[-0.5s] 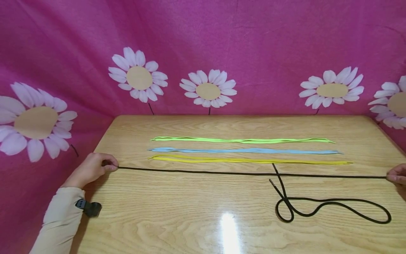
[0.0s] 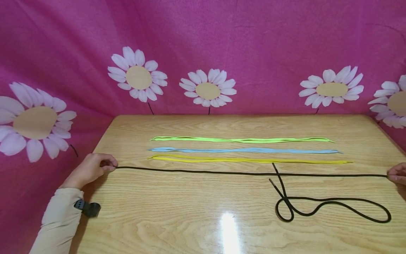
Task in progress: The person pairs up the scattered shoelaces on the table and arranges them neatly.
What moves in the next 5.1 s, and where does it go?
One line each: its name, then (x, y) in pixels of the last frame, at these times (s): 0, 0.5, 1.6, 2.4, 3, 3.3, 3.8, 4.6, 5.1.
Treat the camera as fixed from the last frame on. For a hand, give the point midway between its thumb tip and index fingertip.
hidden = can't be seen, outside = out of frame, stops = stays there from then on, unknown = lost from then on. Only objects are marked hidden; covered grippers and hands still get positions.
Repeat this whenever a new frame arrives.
black shoelace: (324, 203) (324, 203) (311, 209) (323, 222) (328, 223) (329, 223) (331, 223) (322, 218) (323, 220)
left hand: (122, 166) (150, 161) (259, 185) (263, 194) (267, 201) (266, 200) (263, 199) (269, 202) (276, 206)
right hand: (382, 171) (339, 168) (281, 187) (290, 195) (291, 189) (289, 190) (286, 193) (279, 185) (279, 185)

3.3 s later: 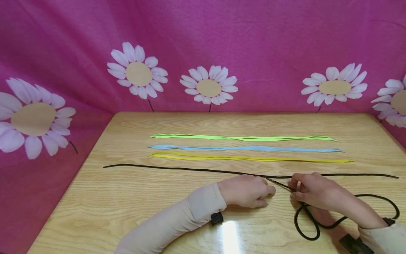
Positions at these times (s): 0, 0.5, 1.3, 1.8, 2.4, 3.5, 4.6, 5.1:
black shoelace: (333, 226) (335, 225) (331, 220) (331, 221) (331, 221) (326, 209) (280, 201) (267, 186)
left hand: (266, 199) (263, 198) (270, 201) (276, 205) (279, 204) (238, 193) (168, 168) (135, 161)
right hand: (290, 189) (286, 191) (280, 184) (280, 184) (281, 184) (296, 182) (357, 155) unknown

